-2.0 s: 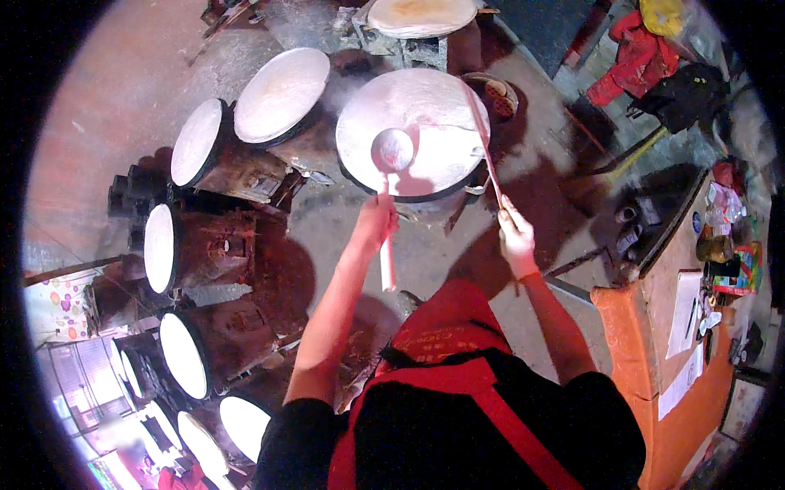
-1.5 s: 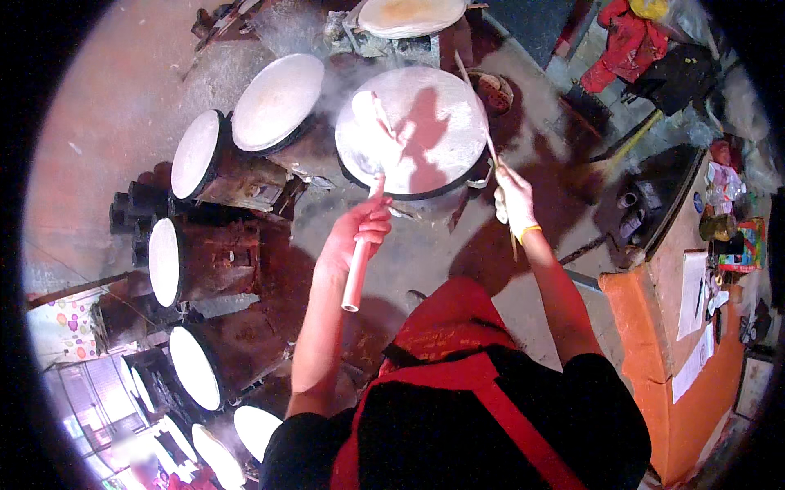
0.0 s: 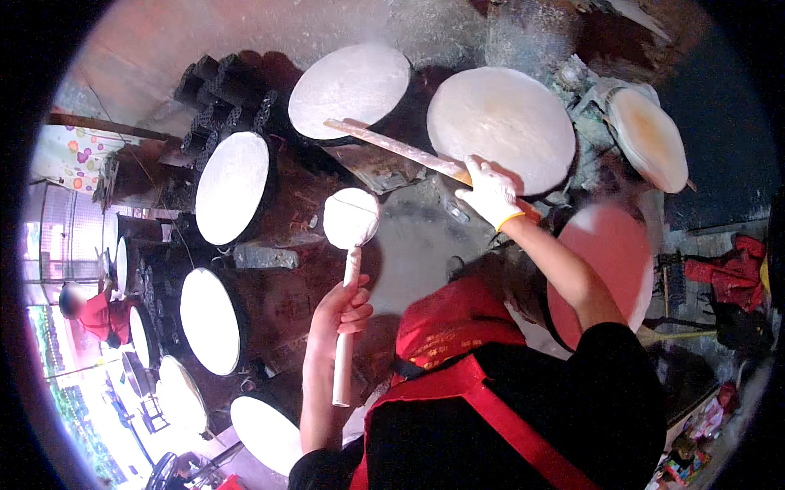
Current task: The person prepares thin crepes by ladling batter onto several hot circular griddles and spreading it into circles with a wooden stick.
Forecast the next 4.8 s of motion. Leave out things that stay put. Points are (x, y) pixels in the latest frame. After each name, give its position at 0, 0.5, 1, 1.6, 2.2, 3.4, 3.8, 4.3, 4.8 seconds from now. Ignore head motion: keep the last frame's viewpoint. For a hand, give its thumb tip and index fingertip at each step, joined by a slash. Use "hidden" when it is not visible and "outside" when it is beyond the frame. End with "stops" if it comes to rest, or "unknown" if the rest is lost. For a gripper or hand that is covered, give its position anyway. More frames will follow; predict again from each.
metal ladle with white handle: (352, 263) (366, 169) (372, 162) (428, 169) (534, 135) (356, 152) (347, 173) (359, 201) (366, 225)
wooden spreading stick: (427, 160) (612, 159) (726, 182) (681, 218) (582, 232) (518, 135) (528, 180) (544, 186) (509, 148)
thin round crepe: (500, 130) (521, 96) (677, 104) (653, 146) stops
left hand: (352, 283)/(366, 278) (358, 185)/(370, 186) (366, 168)/(383, 167) (418, 167)/(438, 169) (525, 144)/(526, 137) (373, 170)/(369, 180) (363, 183)/(362, 194) (375, 213)/(379, 216) (386, 230)/(391, 233)
right hand: (466, 186)/(474, 171) (550, 92)/(553, 94) (722, 170)/(718, 176) (666, 211)/(659, 207) (587, 269)/(585, 251) (518, 143)/(529, 135) (519, 190)/(531, 182) (538, 183)/(541, 172) (546, 190)/(538, 177)

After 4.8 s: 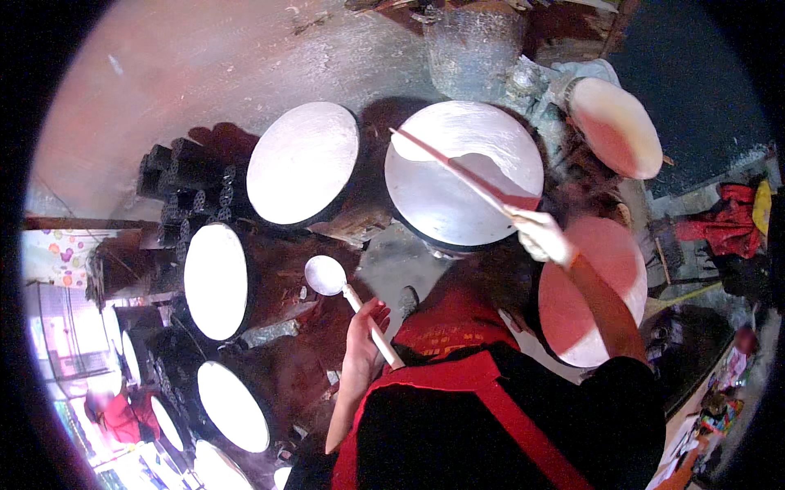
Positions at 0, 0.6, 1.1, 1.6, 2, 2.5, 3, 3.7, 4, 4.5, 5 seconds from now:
metal ladle with white handle: (352, 300) (365, 337) (365, 290) (295, 322) (272, 348) (304, 329) (312, 334) (366, 319) (380, 322) (354, 304) (358, 288)
wooden spreading stick: (472, 186) (495, 149) (513, 211) (417, 203) (386, 195) (436, 256) (460, 252) (456, 251) (518, 227) (512, 239) (496, 243)
left hand: (372, 301)/(378, 301) (387, 339)/(390, 330) (384, 305)/(389, 295) (311, 334)/(319, 331) (289, 356)/(296, 353) (318, 344)/(327, 339) (328, 349)/(335, 342) (384, 334)/(390, 325) (399, 338)/(406, 329) (376, 322)/(378, 316) (376, 310)/(376, 307)
right hand: (519, 219)/(508, 207) (525, 175)/(515, 169) (521, 247)/(517, 234) (413, 242)/(408, 234) (376, 216)/(378, 205) (423, 276)/(424, 268) (460, 275)/(460, 261) (474, 282)/(466, 285) (530, 255)/(518, 258) (496, 254)/(504, 240) (488, 263)/(497, 248)

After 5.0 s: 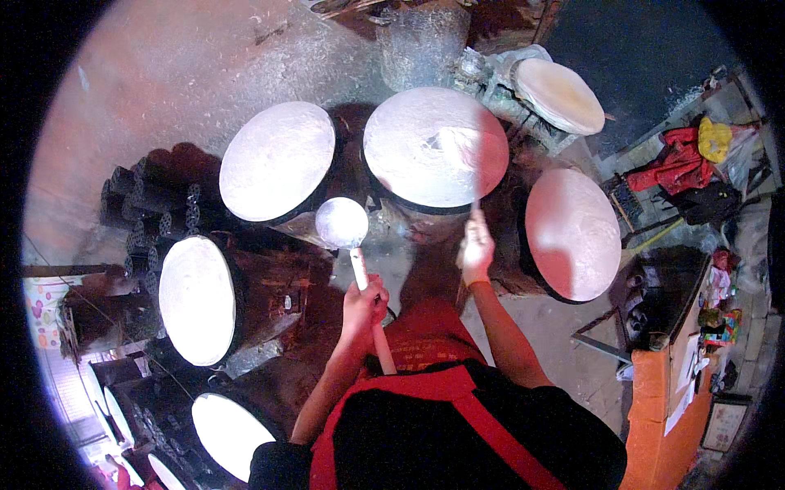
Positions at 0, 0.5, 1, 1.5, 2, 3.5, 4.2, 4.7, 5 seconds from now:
metal ladle with white handle: (358, 263) (369, 271) (386, 192) (393, 179) (367, 279) (365, 375) (361, 372) (321, 431) (329, 454)
wooden spreading stick: (475, 202) (455, 181) (486, 215) (481, 197) (438, 241) (365, 407) (374, 396) (286, 423) (197, 380)
left hand: (381, 281)/(379, 280) (383, 290)/(383, 288) (395, 203)/(394, 207) (402, 183)/(406, 185) (374, 284)/(373, 290) (375, 377)/(378, 374) (371, 371)/(373, 364) (320, 430)/(324, 421) (332, 447)/(330, 443)
right hand: (472, 222)/(476, 207) (468, 205)/(465, 195) (487, 255)/(488, 242) (494, 225)/(493, 211) (479, 278)/(476, 262) (427, 232)/(421, 229) (394, 288)/(395, 282) (292, 391)/(279, 397) (224, 358)/(201, 348)

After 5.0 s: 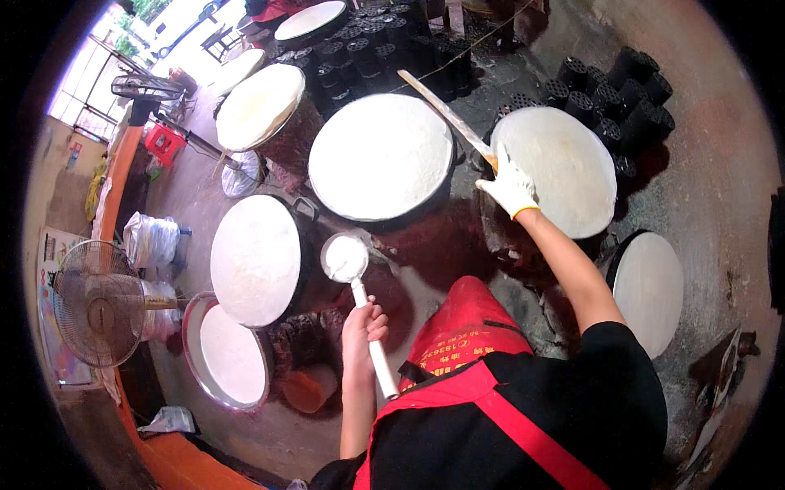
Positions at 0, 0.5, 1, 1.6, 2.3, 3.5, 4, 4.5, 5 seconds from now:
metal ladle with white handle: (359, 295) (329, 277) (261, 309) (225, 359) (231, 390) (154, 386) (149, 401) (256, 379) (547, 137)
wooden spreading stick: (464, 129) (561, 75) (338, 12) (299, 68) (268, 172) (200, 358) (170, 357) (432, 280) (580, 162)
thin round crepe: (556, 170) (563, 149) (338, 103) (242, 105) (255, 107) stops
left hand: (369, 303)/(374, 301) (331, 286)/(339, 279) (269, 315)/(273, 307) (229, 363)/(231, 355) (236, 390)/(234, 388) (155, 389)/(156, 378) (145, 398)/(152, 398) (252, 388)/(263, 391) (550, 162)/(537, 150)
right hand: (487, 179)/(501, 151) (558, 141)/(557, 144) (341, 43)/(327, 34) (289, 88)/(293, 90) (280, 189)/(286, 197) (246, 347)/(219, 344) (218, 346)/(191, 341) (469, 349)/(470, 326) (602, 258)/(611, 229)

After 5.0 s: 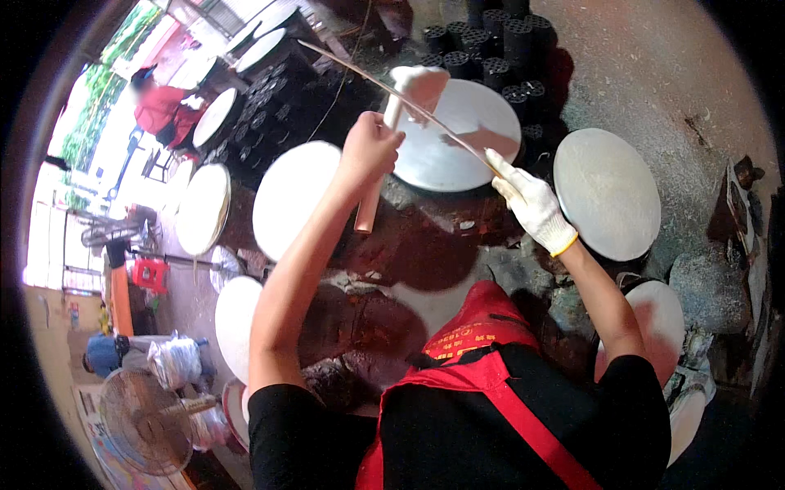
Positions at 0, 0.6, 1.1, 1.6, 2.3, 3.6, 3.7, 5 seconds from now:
metal ladle with white handle: (391, 116) (457, 115) (437, 67) (422, 89) (212, 256) (465, 220) (474, 218) (450, 172)
wooden spreading stick: (429, 118) (505, 168) (496, 150) (500, 155) (458, 142) (499, 133) (496, 127) (504, 158)
left hand: (404, 134)/(392, 132) (455, 132)/(449, 128) (422, 74)/(418, 74) (416, 103)/(432, 111) (250, 324)/(293, 325) (672, 174)/(626, 235) (674, 172)/(629, 233) (629, 197)/(586, 241)
right hand: (505, 184)/(496, 154) (518, 199)/(516, 183) (501, 172)/(505, 162) (499, 177)/(505, 164) (463, 158)/(463, 148) (508, 145)/(497, 138) (506, 139)/(497, 132) (532, 180)/(521, 174)

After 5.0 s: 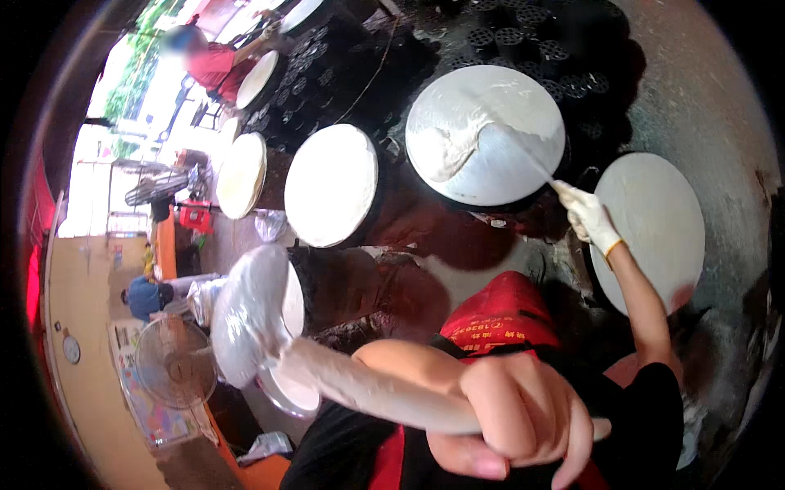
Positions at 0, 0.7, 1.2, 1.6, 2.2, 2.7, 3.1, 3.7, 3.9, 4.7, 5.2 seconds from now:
metal ladle with white handle: (325, 371) (321, 365) (339, 343) (360, 326) (397, 297) (403, 290) (418, 282) (441, 201) (463, 195) (382, 284) (347, 358)
wooden spreading stick: (540, 171) (402, 159) (485, 202) (487, 211) (552, 151) (516, 185) (519, 189) (558, 198) (508, 212) (493, 239) (338, 247)
left hand: (479, 474)/(473, 435) (344, 364)/(348, 369) (359, 351)/(360, 354) (384, 341)/(387, 342) (427, 312)/(428, 312) (411, 304)/(420, 302) (426, 300)/(432, 302) (454, 208)/(455, 216) (471, 201)/(472, 201) (390, 292)/(390, 296) (353, 361)/(355, 365)
right hand: (566, 204)/(557, 193) (405, 173)/(404, 169) (485, 217)/(488, 205) (499, 233)/(495, 223) (558, 171)/(552, 162) (517, 204)/(519, 188) (528, 213)/(528, 198) (561, 231)/(560, 216) (520, 241)/(515, 229) (515, 280)/(522, 258) (387, 253)/(386, 245)

